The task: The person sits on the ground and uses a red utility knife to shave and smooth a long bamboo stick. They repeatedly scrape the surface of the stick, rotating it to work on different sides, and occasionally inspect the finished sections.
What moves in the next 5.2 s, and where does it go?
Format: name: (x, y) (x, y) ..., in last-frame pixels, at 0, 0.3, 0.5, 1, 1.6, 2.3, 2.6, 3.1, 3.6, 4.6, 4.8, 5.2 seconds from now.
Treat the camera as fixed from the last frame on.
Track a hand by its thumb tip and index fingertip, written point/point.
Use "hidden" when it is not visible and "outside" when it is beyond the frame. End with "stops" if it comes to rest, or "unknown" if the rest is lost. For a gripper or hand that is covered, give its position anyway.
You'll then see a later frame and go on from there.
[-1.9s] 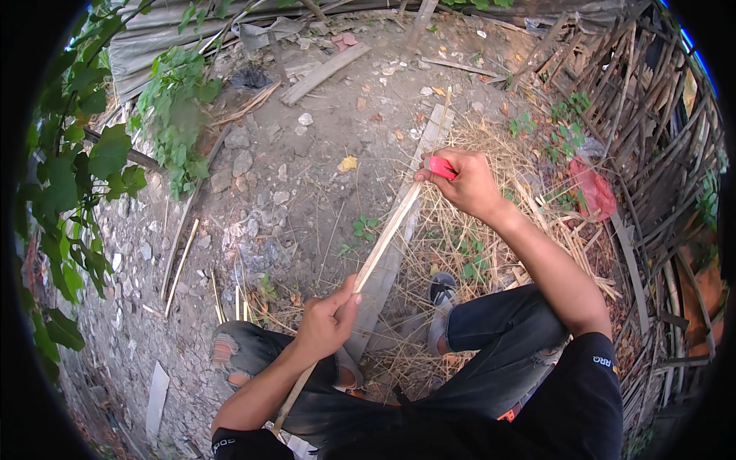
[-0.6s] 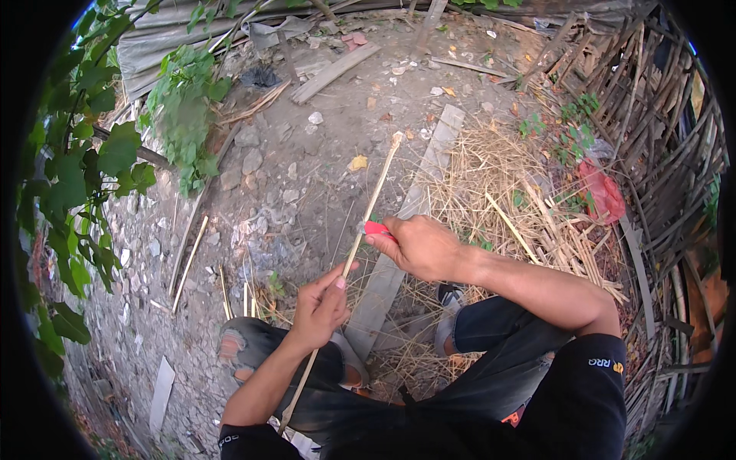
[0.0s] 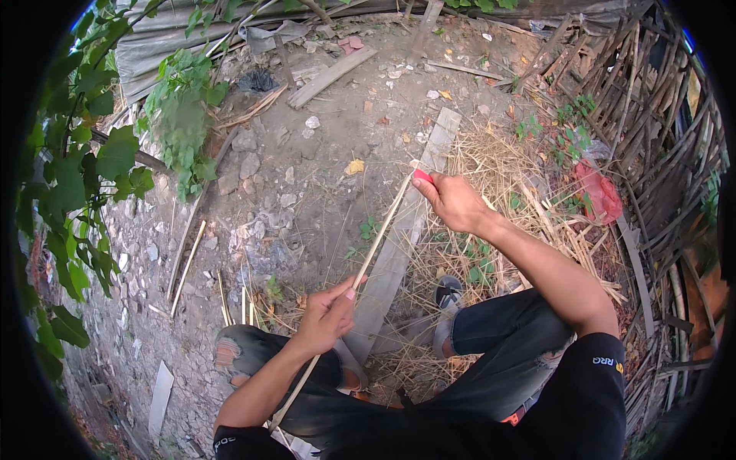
long bamboo stick: (349, 274) (351, 275) (361, 278) (363, 282) (372, 290) (352, 270) (347, 271) (350, 270) (349, 270) stops
red utility knife: (425, 178) (395, 224) (434, 176) (440, 185) (478, 148) (385, 244) (391, 224) (397, 212) (393, 214) (393, 236) (385, 221) (384, 216)
right hand: (414, 184)/(431, 194) (397, 219)/(416, 215) (425, 183)/(444, 183) (440, 187)/(429, 174) (453, 155)/(459, 157) (380, 252)/(395, 243) (382, 232)/(392, 230) (400, 207)/(404, 225) (394, 209)/(402, 229) (384, 206)/(379, 232) (380, 208)/(382, 227) (381, 206)/(383, 223)

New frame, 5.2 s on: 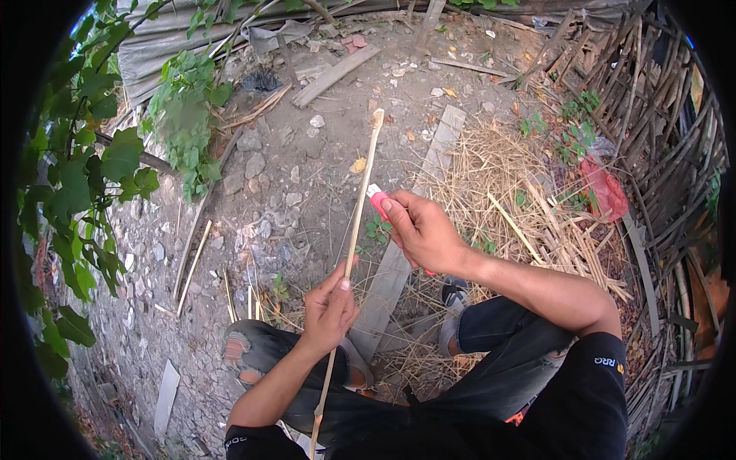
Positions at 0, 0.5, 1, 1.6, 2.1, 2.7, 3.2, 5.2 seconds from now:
long bamboo stick: (350, 266) (350, 266) (353, 268) (352, 266) (355, 266) (361, 268) (359, 270) (273, 273)
red utility knife: (389, 214) (388, 211) (387, 215) (394, 221) (410, 219) (406, 171) (453, 136) (498, 228)
left hand: (343, 282)/(355, 257) (345, 281)/(355, 256) (351, 284)/(353, 257) (350, 284)/(357, 257) (346, 282)/(364, 261) (354, 283)/(369, 261) (345, 284)/(369, 267) (267, 232)/(268, 216)
right hand: (386, 204)/(388, 220) (386, 203)/(391, 220) (384, 207)/(389, 225) (383, 200)/(387, 215) (395, 189)/(396, 216) (409, 166)/(412, 179) (453, 138)/(451, 156) (515, 269)/(512, 261)

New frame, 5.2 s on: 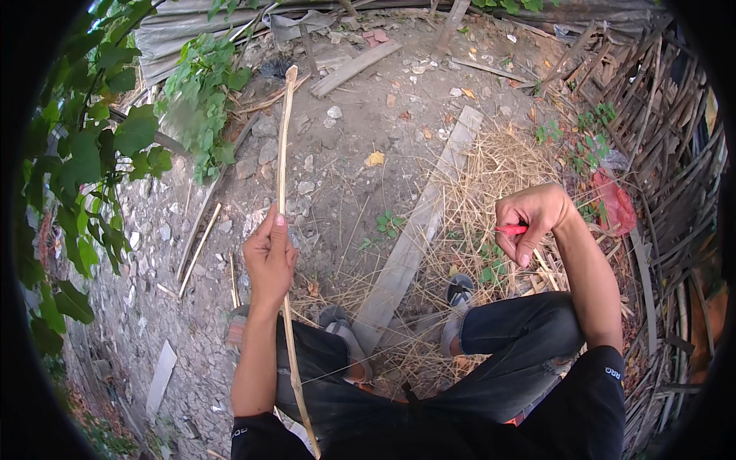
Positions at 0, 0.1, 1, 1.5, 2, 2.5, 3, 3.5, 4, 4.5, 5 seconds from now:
long bamboo stick: (283, 259) (260, 251) (217, 168) (143, 173) (268, 211) (409, 254) (452, 256) (360, 214) (276, 193) (308, 204) (304, 209)
red utility knife: (512, 230) (518, 218) (527, 192) (588, 172) (582, 149) (467, 200) (519, 162) (466, 188) (414, 258) (394, 304) (538, 142)
left hand: (280, 218)/(282, 201) (258, 189)/(259, 177) (234, 137)/(242, 130) (149, 161)/(149, 154) (263, 191)/(289, 189) (404, 267)/(417, 253) (412, 319)/(429, 299) (362, 213)/(372, 200) (263, 144)/(246, 138) (300, 152)/(281, 140) (311, 171)/(299, 154)
right hand: (526, 271)/(523, 263) (517, 250)/(515, 245) (537, 215)/(543, 216) (588, 186)/(593, 175) (560, 155)/(565, 154) (433, 184)/(429, 196) (507, 124)/(502, 133) (446, 199)/(448, 207) (390, 282)/(401, 276) (398, 308)/(387, 302) (509, 145)/(511, 143)

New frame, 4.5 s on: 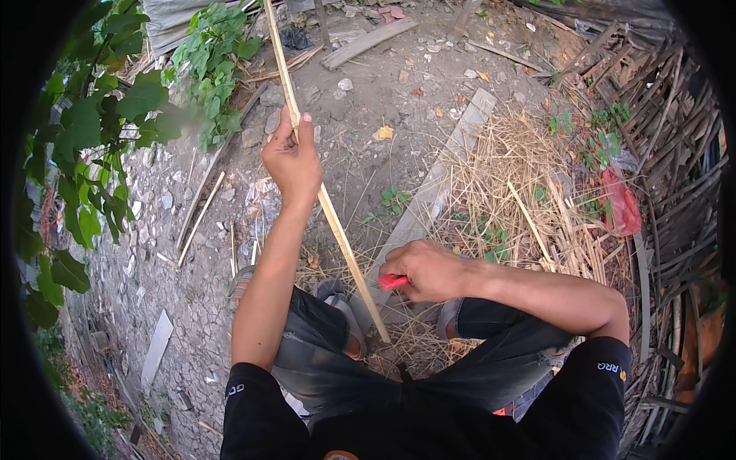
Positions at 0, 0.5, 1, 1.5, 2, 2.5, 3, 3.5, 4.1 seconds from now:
long bamboo stick: (312, 172) (306, 178) (323, 177) (319, 177) (317, 174) (344, 184) (405, 218) (388, 218) (383, 217)
red utility knife: (393, 281) (550, 128) (405, 246) (395, 245) (396, 245) (534, 145) (458, 182) (404, 231) (408, 196)
left hand: (306, 119)/(286, 107) (316, 139)/(304, 122) (317, 127)/(295, 116) (318, 136)/(293, 121) (315, 134)/(290, 121) (331, 150)/(357, 148) (404, 234)/(416, 211) (393, 234)/(399, 226) (389, 237)/(394, 230)
right hand: (398, 285)/(386, 278) (520, 128)/(523, 127) (389, 268)/(406, 253) (383, 260)/(395, 256) (399, 251)/(397, 245) (512, 115)/(507, 122) (446, 191)/(452, 188) (420, 242)/(430, 238) (437, 187)/(444, 193)

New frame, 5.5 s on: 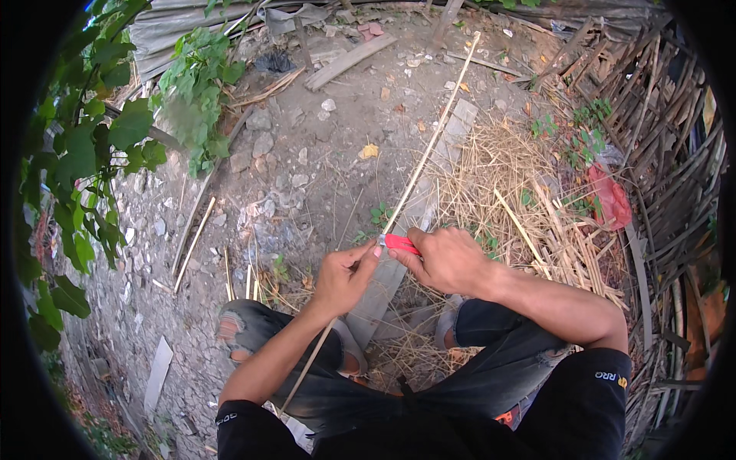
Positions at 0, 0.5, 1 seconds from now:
long bamboo stick: (384, 233) (389, 242) (422, 261)
red utility knife: (401, 244) (465, 162) (556, 136)
left hand: (377, 251)/(379, 240) (379, 264)/(378, 251) (387, 295)/(388, 281)
right hand: (397, 255)/(422, 249) (458, 160)/(477, 182) (551, 130)/(557, 141)

